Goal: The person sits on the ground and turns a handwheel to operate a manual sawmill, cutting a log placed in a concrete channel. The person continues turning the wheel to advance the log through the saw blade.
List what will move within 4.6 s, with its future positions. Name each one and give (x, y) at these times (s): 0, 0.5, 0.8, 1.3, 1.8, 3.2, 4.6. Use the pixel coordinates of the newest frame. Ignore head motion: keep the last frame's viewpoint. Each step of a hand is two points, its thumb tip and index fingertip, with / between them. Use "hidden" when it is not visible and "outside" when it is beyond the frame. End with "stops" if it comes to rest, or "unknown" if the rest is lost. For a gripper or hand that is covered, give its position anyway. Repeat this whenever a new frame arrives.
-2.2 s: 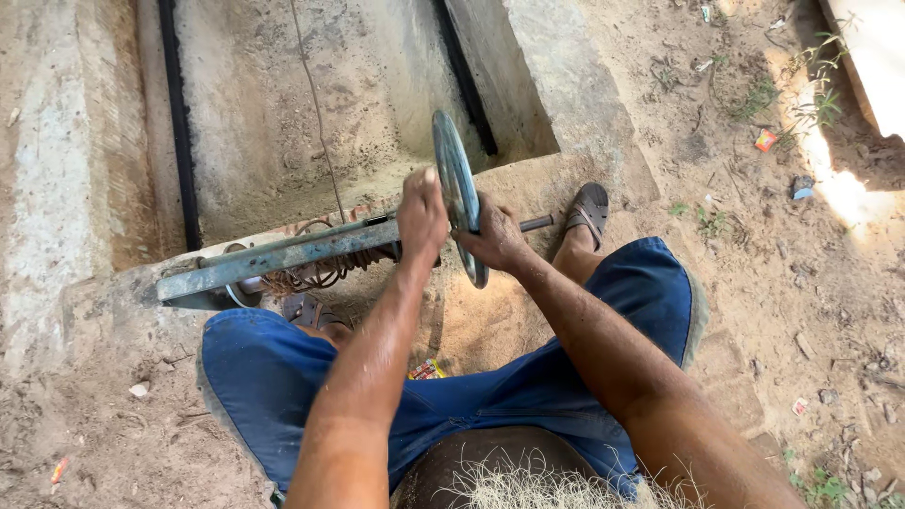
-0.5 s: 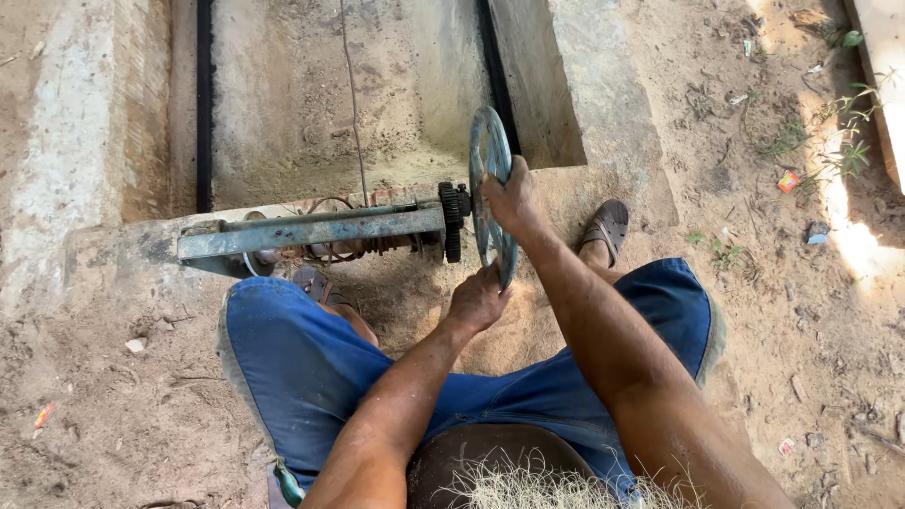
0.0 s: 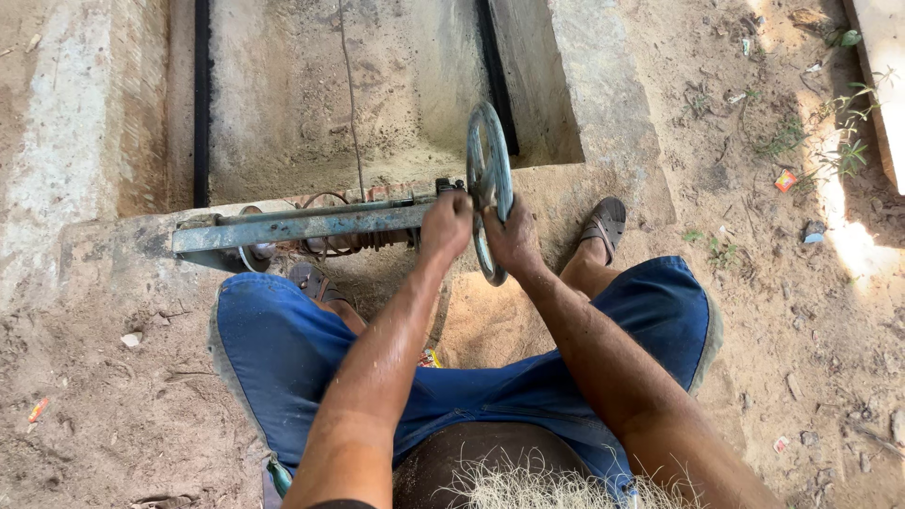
left hand: (466, 203)/(466, 200) (515, 143)/(481, 140) (517, 166)/(490, 162) (521, 205)/(497, 186) (522, 252)/(497, 220) (513, 155)/(489, 158) (488, 189)/(480, 178)
right hand: (489, 209)/(491, 209) (485, 229)/(484, 231) (485, 262)/(489, 263) (530, 170)/(525, 175) (475, 154)/(497, 143) (489, 254)/(501, 238) (499, 175)/(511, 160)

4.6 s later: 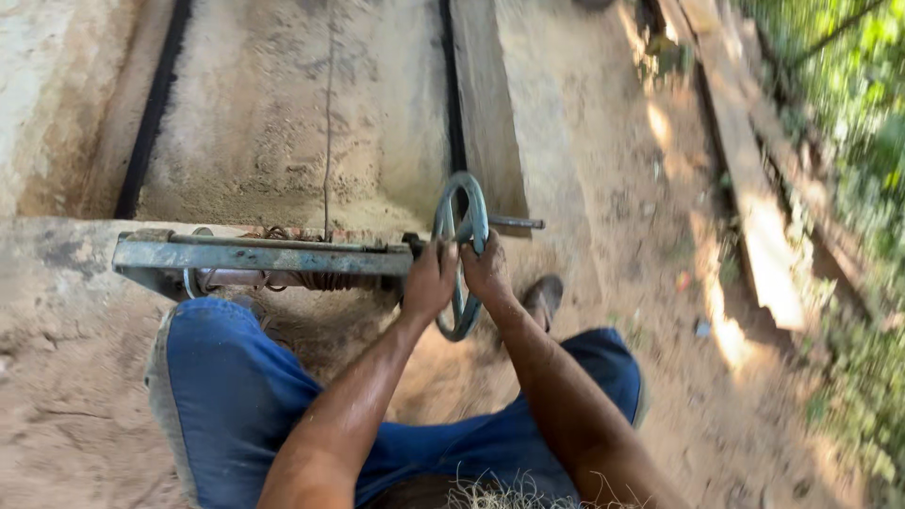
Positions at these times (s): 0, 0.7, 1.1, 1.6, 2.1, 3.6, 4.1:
left hand: (453, 250)/(445, 240) (486, 226)/(457, 218) (488, 250)/(466, 243) (483, 288)/(464, 261) (451, 300)/(444, 291) (477, 285)/(460, 260) (446, 304)/(446, 318)
right hand: (463, 239)/(474, 228) (445, 299)/(464, 293) (507, 247)/(503, 248) (456, 219)/(471, 212) (451, 250)/(467, 239) (454, 214)/(468, 210) (449, 242)/(460, 232)

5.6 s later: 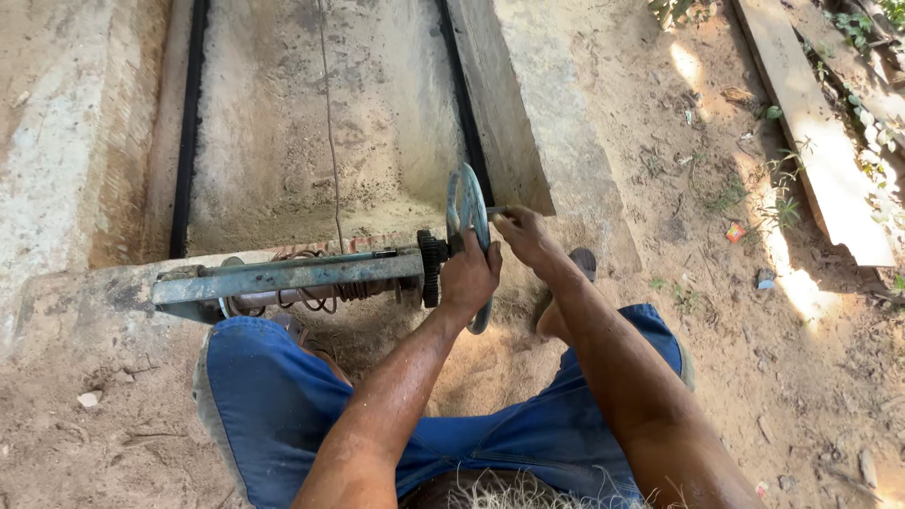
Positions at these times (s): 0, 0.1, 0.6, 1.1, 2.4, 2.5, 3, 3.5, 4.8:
left hand: (496, 245)/(468, 232) (497, 254)/(472, 240) (501, 288)/(477, 262) (497, 320)/(482, 292) (500, 240)/(471, 224) (499, 252)/(472, 231) (500, 284)/(470, 252) (454, 279)/(450, 267) (503, 249)/(474, 226)
right hand: (495, 216)/(502, 213) (483, 207)/(492, 201) (461, 205)/(474, 201) (469, 220)/(482, 209) (498, 283)/(495, 271) (513, 255)/(501, 249) (455, 219)/(480, 204) (465, 245)/(490, 216) (518, 264)/(508, 252)

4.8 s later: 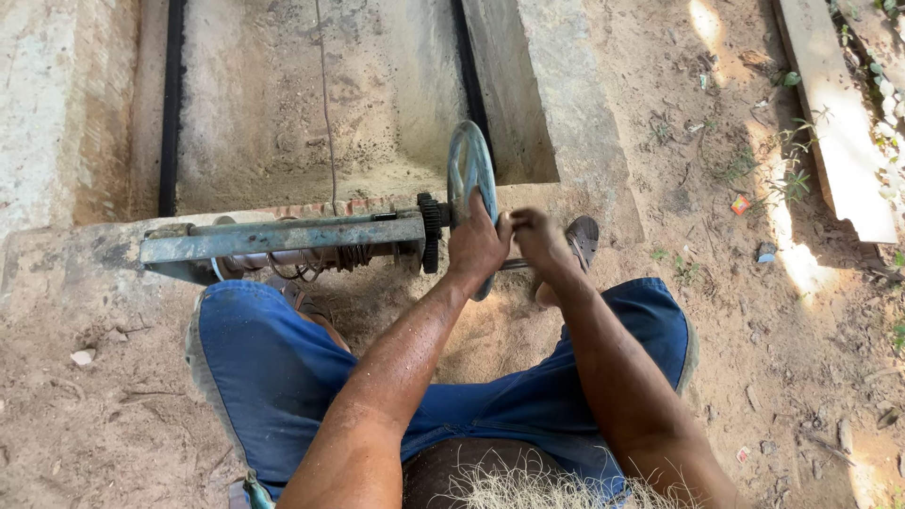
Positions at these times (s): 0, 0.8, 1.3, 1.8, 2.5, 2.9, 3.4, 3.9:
left hand: (506, 215)/(476, 190) (498, 276)/(487, 248) (471, 171)/(460, 168) (501, 198)/(469, 177) (502, 281)/(481, 250) (470, 303)/(476, 285) (470, 159)/(459, 163) (499, 183)/(483, 181)
right hand: (520, 231)/(511, 219) (475, 197)/(483, 198) (470, 252)/(478, 245) (472, 283)/(483, 277) (469, 183)/(480, 183) (468, 219)/(476, 214) (467, 238)/(475, 227) (520, 189)/(493, 214)

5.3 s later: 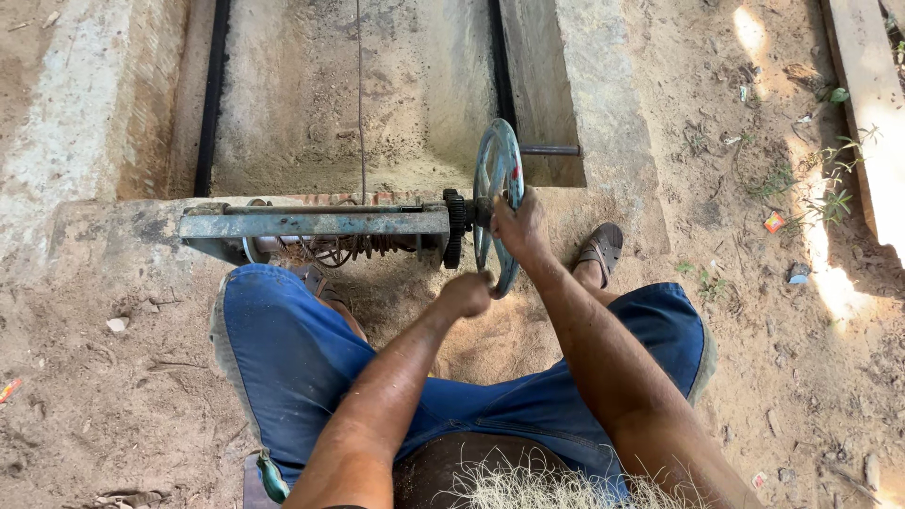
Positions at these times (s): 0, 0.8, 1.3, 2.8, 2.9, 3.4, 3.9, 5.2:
left hand: (492, 289)/(489, 280) (528, 159)/(504, 171) (532, 199)/(511, 200) (498, 165)/(488, 169) (510, 153)/(493, 161) (528, 186)/(500, 184) (528, 236)/(507, 217) (512, 158)/(501, 162)
right hand: (498, 197)/(502, 200) (488, 264)/(495, 279) (535, 266)/(540, 268) (485, 237)/(490, 237) (485, 247)/(490, 242) (504, 293)/(504, 281) (501, 163)/(514, 160) (502, 227)/(509, 211)

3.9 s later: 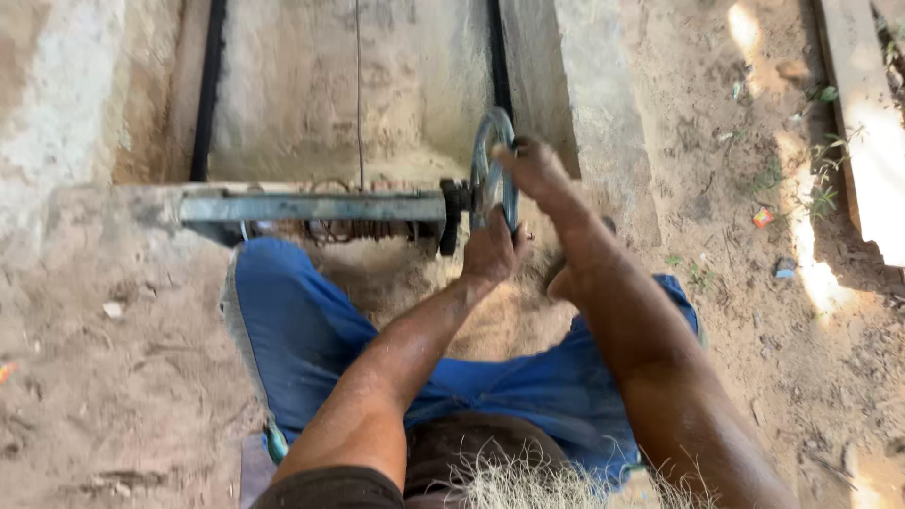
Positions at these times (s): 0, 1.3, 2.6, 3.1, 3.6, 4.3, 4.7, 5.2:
left hand: (523, 227)/(503, 208) (508, 149)/(498, 153) (548, 236)/(533, 216) (494, 168)/(489, 166) (538, 140)/(499, 135) (528, 221)/(504, 190) (523, 240)/(509, 220) (485, 178)/(477, 169)
right hand: (498, 154)/(510, 152) (498, 217)/(505, 202) (525, 159)/(534, 155) (514, 191)/(528, 174) (521, 214)/(520, 200) (497, 159)/(519, 137) (490, 184)/(526, 140) (488, 223)/(525, 175)

